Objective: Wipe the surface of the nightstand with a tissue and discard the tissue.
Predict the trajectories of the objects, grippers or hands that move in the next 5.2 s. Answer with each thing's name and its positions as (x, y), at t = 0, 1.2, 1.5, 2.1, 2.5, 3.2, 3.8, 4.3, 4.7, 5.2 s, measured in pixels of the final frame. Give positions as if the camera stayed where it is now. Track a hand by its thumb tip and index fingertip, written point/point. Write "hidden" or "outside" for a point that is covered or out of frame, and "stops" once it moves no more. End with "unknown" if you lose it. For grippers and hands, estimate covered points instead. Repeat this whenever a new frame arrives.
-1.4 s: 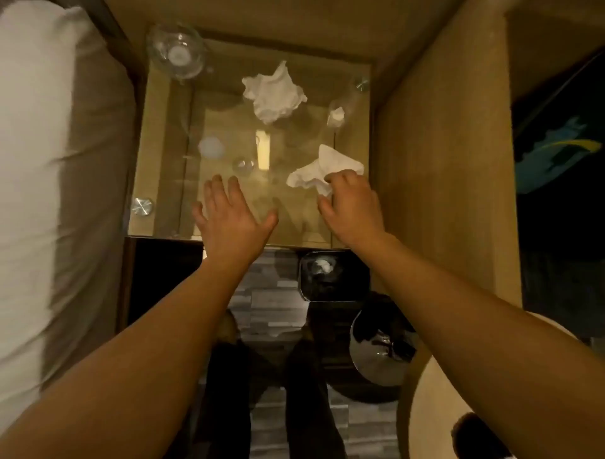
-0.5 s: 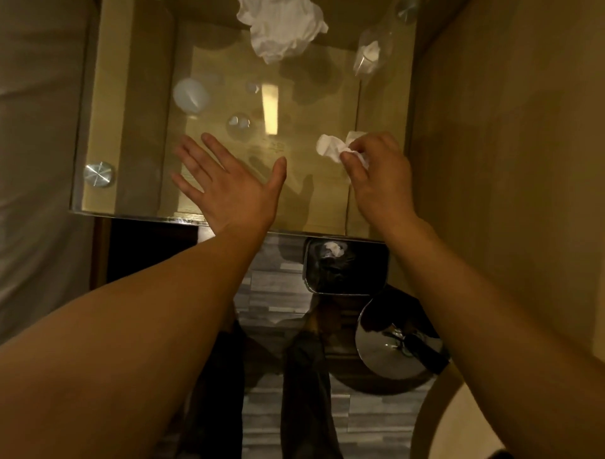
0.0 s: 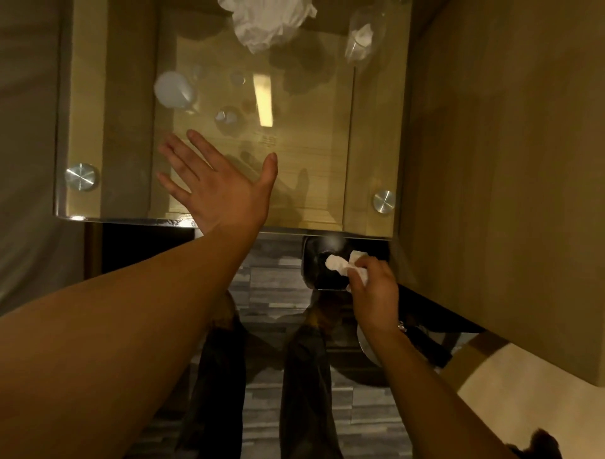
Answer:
small clear cup with paper wad: (362, 40) (369, 32) (367, 75) (362, 263) (353, 270) hidden hidden hidden hidden hidden
large crumpled white tissue: (267, 17) (267, 17) (267, 17) (267, 17) (267, 17) (267, 17) (260, 16) (329, 101) (353, 262) (344, 266)
right hand: (352, 271)/(353, 265) (342, 23)/(376, 7) (344, 68)/(377, 43) (343, 272)/(366, 246) (344, 273)/(363, 258) (303, 37)/(324, 20) (241, 28)/(252, 30) (321, 76)/(328, 115) (358, 241)/(353, 274) (359, 261)/(351, 274)

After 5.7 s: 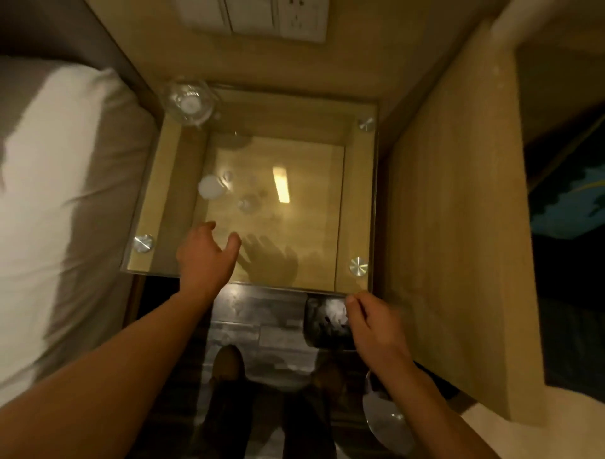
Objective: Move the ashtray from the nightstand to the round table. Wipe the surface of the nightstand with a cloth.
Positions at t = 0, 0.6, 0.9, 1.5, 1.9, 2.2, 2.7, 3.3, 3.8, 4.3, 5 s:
clear glass ashtray: (190, 102) (190, 102) (189, 102) (195, 107) (210, 114) (265, 167) (421, 418) outside outside outside outside
left hand: (237, 230)/(213, 226) (169, 122)/(157, 113) (169, 114)/(152, 106) (185, 121)/(168, 86) (196, 132)/(183, 84) (244, 187)/(244, 136) outside/(417, 367) outside outside outside outside
right hand: (349, 297)/(347, 318) (226, 113)/(239, 125) (198, 92)/(212, 95) (213, 100)/(206, 99) (230, 109)/(224, 101) (294, 168)/(293, 155) (467, 456)/(470, 429) outside outside outside outside

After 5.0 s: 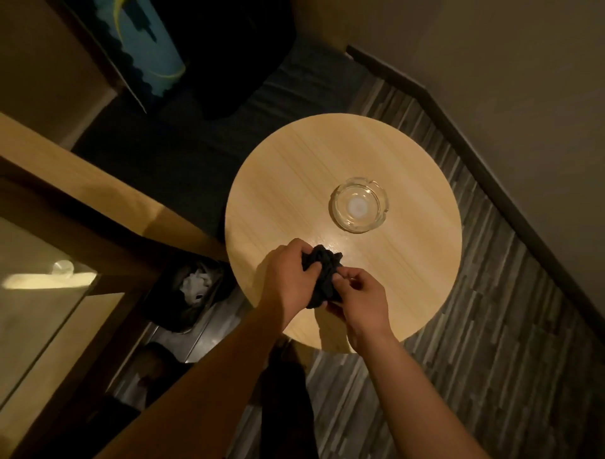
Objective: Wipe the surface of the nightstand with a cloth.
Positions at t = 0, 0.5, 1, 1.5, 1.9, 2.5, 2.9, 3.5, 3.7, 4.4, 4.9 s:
dark navy cloth: (322, 274) (118, 326) outside outside outside outside outside outside outside outside outside
left hand: (315, 262)/(310, 252) (95, 323)/(77, 318) outside outside outside outside outside outside outside outside outside
right hand: (336, 279)/(333, 276) (135, 316)/(128, 308) outside outside outside outside outside outside outside outside outside

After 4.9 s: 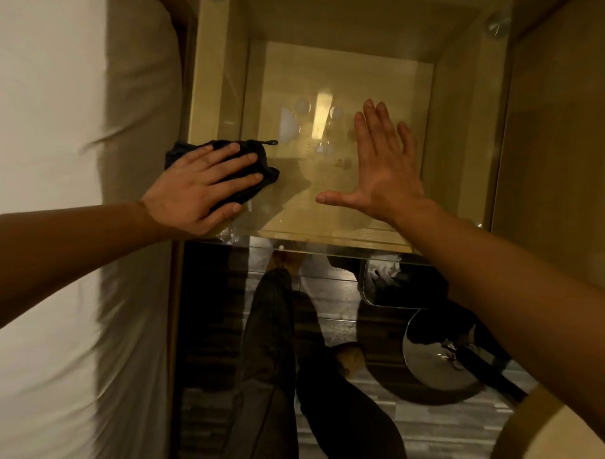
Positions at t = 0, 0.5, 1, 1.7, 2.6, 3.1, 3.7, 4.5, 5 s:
dark navy cloth: (227, 170) (222, 214) (310, 226) outside outside (310, 82) (313, 145) (307, 224) (325, 235)
left hand: (242, 200)/(258, 169) (241, 247)/(251, 212) (301, 215)/(298, 188) (249, 99)/(244, 64) (251, 142)/(251, 98) (251, 137)/(250, 93) (253, 137)/(250, 92) (254, 137)/(250, 92) (276, 130)/(272, 82)
right hand: (315, 194)/(361, 113) (315, 193)/(362, 112) (349, 161)/(343, 140) outside (275, 38)/outside (292, 129)/(268, 89) (294, 190)/(270, 150) (290, 260)/(266, 239) (333, 228)/(314, 215)

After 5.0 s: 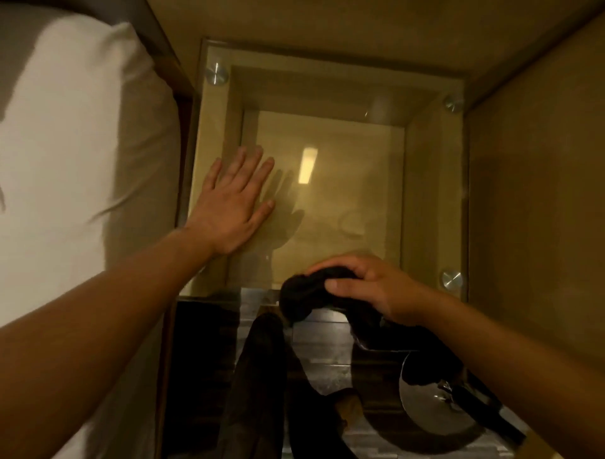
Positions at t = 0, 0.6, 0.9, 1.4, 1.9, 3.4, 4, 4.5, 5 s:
dark navy cloth: (321, 293) (357, 56) (359, 64) (372, 165) (378, 243) (437, 68) (446, 151) (449, 240) (448, 300)
left hand: (272, 197)/(267, 155) (309, 187)/(304, 148) (307, 187)/(304, 149) (309, 186)/(303, 149) (310, 188)/(304, 151) (369, 192)/(362, 157) stops
right hand: (328, 287)/(310, 275) (338, 89)/(331, 66) (336, 107)/(326, 86) (346, 209)/(331, 179) (346, 270)/(332, 242) (401, 95)/(390, 80) (407, 174)/(392, 156) (403, 260)/(390, 232) (402, 308)/(390, 289)

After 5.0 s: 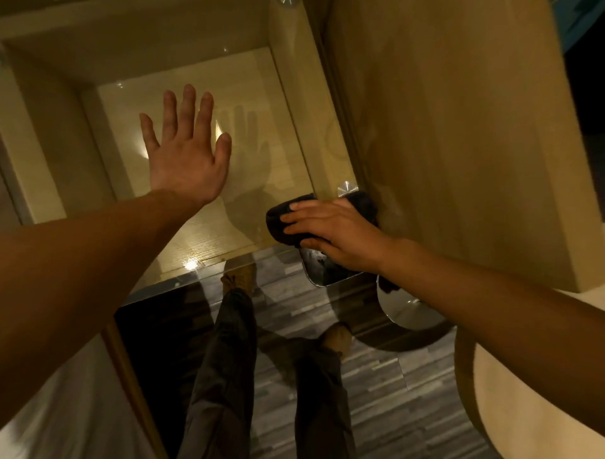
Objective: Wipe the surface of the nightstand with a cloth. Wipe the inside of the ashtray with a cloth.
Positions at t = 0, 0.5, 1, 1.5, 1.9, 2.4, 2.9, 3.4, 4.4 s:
clear glass ashtray: hidden outside outside outside outside outside (601, 368) outside hidden
dark navy cloth: (317, 218) (415, 281) outside outside outside outside outside outside hidden
left hand: (224, 133)/(202, 95) (328, 221)/(323, 181) (591, 394)/(582, 387) (564, 350)/(540, 337) outside/(581, 312) outside outside/(586, 345) outside unknown
right hand: (302, 241)/(288, 227) (385, 245)/(368, 233) outside/(594, 402) (582, 419)/(580, 425) outside outside outside outside unknown

